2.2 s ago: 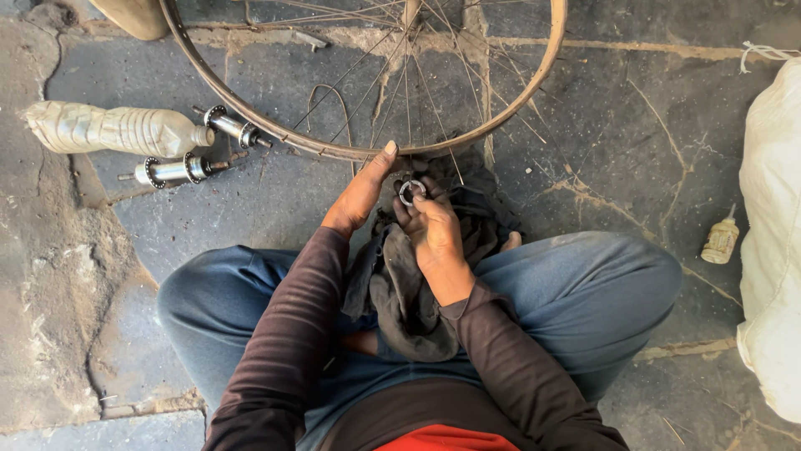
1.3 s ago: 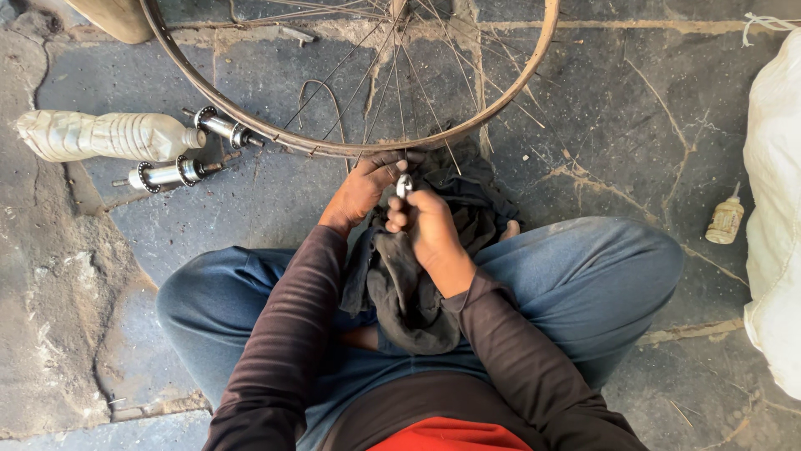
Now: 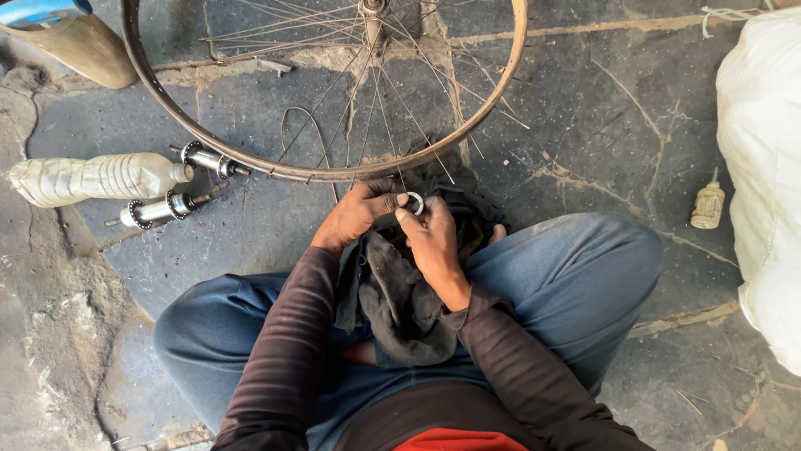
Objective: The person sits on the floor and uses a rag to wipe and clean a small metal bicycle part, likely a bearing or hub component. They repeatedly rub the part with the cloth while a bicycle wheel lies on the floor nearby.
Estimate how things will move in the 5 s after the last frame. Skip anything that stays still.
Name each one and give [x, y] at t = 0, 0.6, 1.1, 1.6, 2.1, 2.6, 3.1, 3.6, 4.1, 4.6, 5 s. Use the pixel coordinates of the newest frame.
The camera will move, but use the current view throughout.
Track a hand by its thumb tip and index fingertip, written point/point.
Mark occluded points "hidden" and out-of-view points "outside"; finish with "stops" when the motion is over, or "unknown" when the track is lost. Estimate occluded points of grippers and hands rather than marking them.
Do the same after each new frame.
small metal ring spoke wrench: [412, 203] [409, 199] [405, 224] [401, 248] [413, 211] [412, 208] [409, 203] [402, 210] [401, 203] stops
rusty spoked bicycle wheel: [360, 35] [360, 27] [357, 28] [355, 51] [356, 61] [356, 68] stops
left hand: [403, 198]/[409, 199] [395, 182]/[405, 191] [390, 191]/[402, 182] [392, 194]/[412, 183] [395, 200]/[416, 185] [396, 198]/[415, 187] [390, 188]/[411, 187] [390, 195]/[413, 186] [390, 190]/[409, 191] [390, 191]/[402, 194] [390, 192]/[400, 187]
right hand: [402, 210]/[409, 213] [428, 189]/[408, 215] [399, 216]/[405, 209] [406, 248]/[394, 234] [417, 213]/[410, 207] [431, 198]/[409, 205] [412, 212]/[404, 199] [408, 216]/[397, 215] [410, 209]/[400, 209] stops

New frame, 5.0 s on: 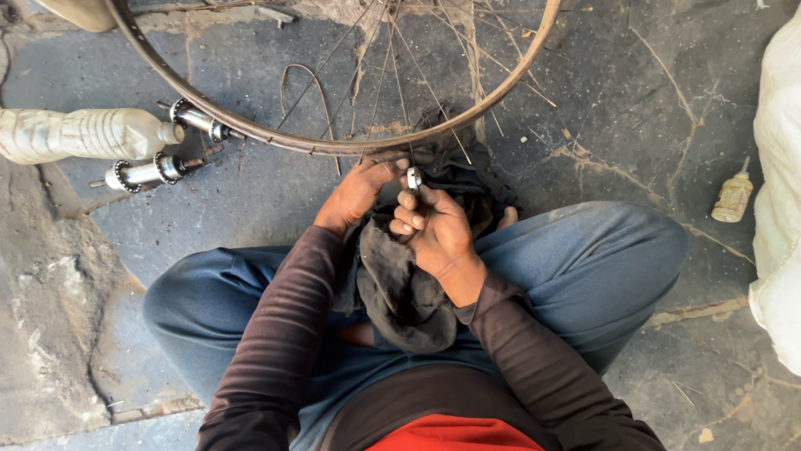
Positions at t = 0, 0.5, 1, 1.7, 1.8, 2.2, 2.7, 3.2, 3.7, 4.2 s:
small metal ring spoke wrench: [414, 178] [414, 185] [414, 185] [414, 186] [414, 187] [413, 189] [426, 176] [425, 171] [398, 195] [440, 191]
rusty spoked bicycle wheel: [367, 25] [365, 32] [367, 33] [367, 30] [367, 32] [364, 22] outside outside outside outside
left hand: [397, 164]/[407, 159] [406, 165]/[413, 173] [409, 165]/[424, 155] [411, 166]/[426, 151] [410, 168]/[426, 154] [410, 165]/[423, 156] [413, 169]/[415, 162] [416, 160]/[426, 156] [411, 152]/[424, 153] [414, 166]/[420, 173]
right hand: [422, 187]/[406, 185] [426, 182]/[410, 198] [422, 188]/[408, 201] [426, 192]/[411, 207] [426, 191]/[410, 204] [426, 187]/[415, 203] [414, 181]/[415, 194] [440, 158]/[410, 184] [391, 194]/[407, 193] [455, 167]/[435, 180]

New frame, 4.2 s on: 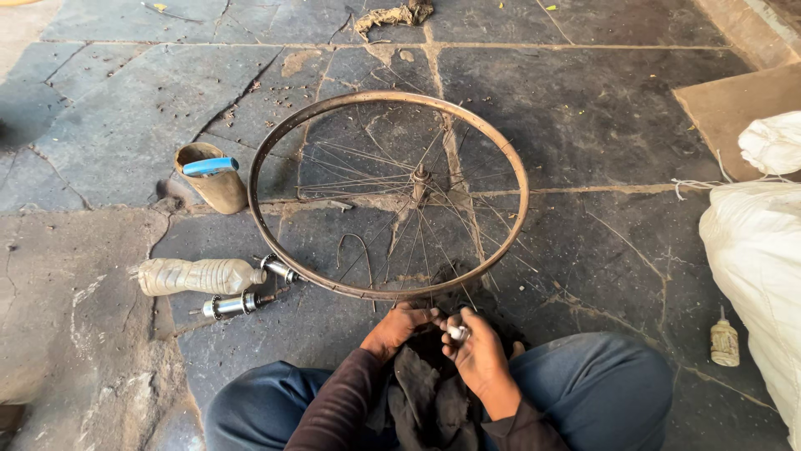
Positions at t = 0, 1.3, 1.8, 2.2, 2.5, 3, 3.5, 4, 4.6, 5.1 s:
small metal ring spoke wrench: [458, 333] [483, 292] [466, 297] [473, 298] [482, 321] [469, 328] [449, 312] [447, 320] [485, 299] [477, 316]
rusty spoked bicycle wheel: [408, 190] [406, 193] [406, 193] [406, 193] [406, 193] [403, 207] [409, 188] [402, 196] [418, 189] [419, 193]
left hand: [435, 312]/[440, 318] [424, 320]/[429, 316] [421, 305]/[434, 304] [419, 297]/[435, 295] [420, 313]/[432, 308] [421, 315]/[433, 311] [420, 316]/[438, 304] [417, 319]/[426, 315] [373, 302]/[376, 291] [346, 286]/[356, 275]
right hand: [469, 312]/[453, 323] [488, 272]/[477, 276] [469, 288]/[464, 282] [479, 293]/[479, 287] [488, 316]/[489, 308] [481, 316]/[471, 316] [480, 286]/[442, 297] [456, 296]/[447, 304] [501, 277]/[484, 285] [496, 293]/[476, 301]

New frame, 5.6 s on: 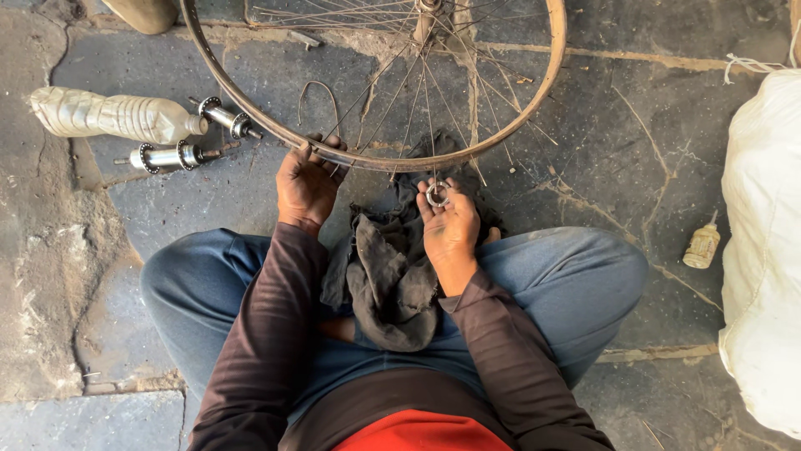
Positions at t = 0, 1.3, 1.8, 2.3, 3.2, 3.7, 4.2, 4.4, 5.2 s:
small metal ring spoke wrench: [438, 194] [430, 190] [435, 195] [439, 191] [438, 193] [443, 191] [459, 181] [463, 175] [452, 181]
rusty spoked bicycle wheel: [405, 33] [406, 26] [406, 25] [406, 21] [399, 17] [398, 19] [407, 15] [410, 14] [398, 14]
left hand: [305, 146]/[318, 138] [302, 141]/[315, 134] [302, 140]/[314, 135] [390, 180]/[405, 188] [432, 186]/[445, 186] [432, 180]/[445, 181] [439, 157]/[452, 161] [446, 156]/[456, 161] [438, 153]/[447, 173]
right hand: [449, 188]/[446, 180] [435, 195]/[431, 183] [437, 197]/[431, 191] [438, 192]/[454, 176] [458, 188]/[430, 210] [439, 187]/[439, 188] [459, 160]/[448, 171] [462, 161]/[459, 167] [462, 180]/[451, 176]

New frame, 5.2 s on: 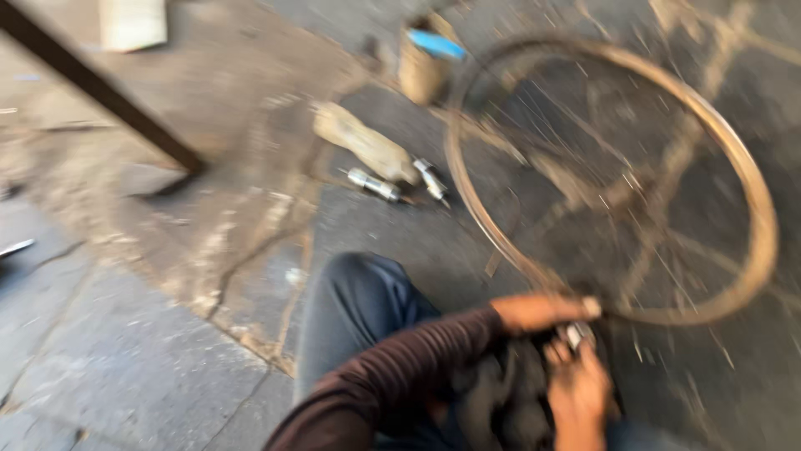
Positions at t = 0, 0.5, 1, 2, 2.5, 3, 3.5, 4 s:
small metal ring spoke wrench: [577, 336] [562, 340] [561, 341] [559, 343] [552, 345] [562, 344] [556, 341] [559, 349]
rusty spoked bicycle wheel: [616, 185] [597, 208] stops
left hand: [593, 311]/[589, 332] [571, 291]/[591, 328] [570, 297]/[586, 327] [571, 306]/[574, 332] [570, 312]/[581, 329] [564, 309]/[567, 322] [565, 313]/[562, 330] [564, 331]/[579, 330]
right hand: [588, 341]/[577, 330] [566, 349]/[573, 335] [547, 346]/[552, 341] [558, 343]/[557, 335] [553, 347]/[553, 339] [571, 347]/[566, 340] [565, 348]/[557, 339] [562, 352]/[566, 342]

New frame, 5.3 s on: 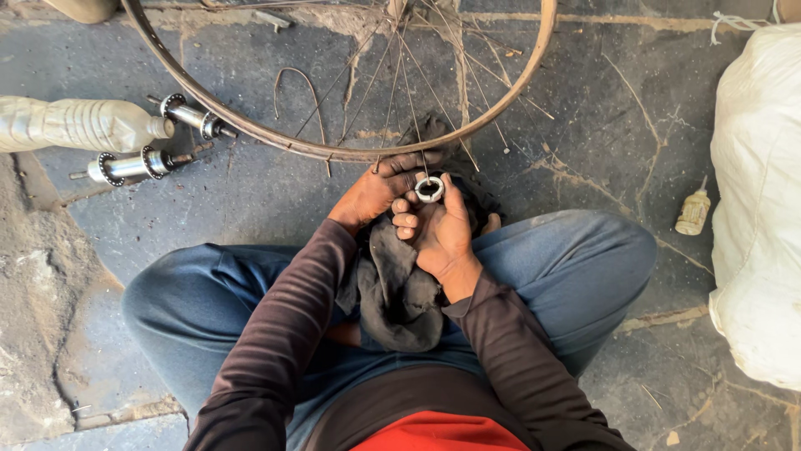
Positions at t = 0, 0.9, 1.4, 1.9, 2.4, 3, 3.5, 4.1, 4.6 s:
right hand: [449, 176]/[417, 198] [429, 194]/[438, 183] [410, 212]/[412, 194] [423, 190]/[427, 184] [423, 192]/[422, 171] [429, 193]/[426, 184] [437, 181]/[432, 173] [432, 185]/[424, 177] [429, 189]/[427, 182]

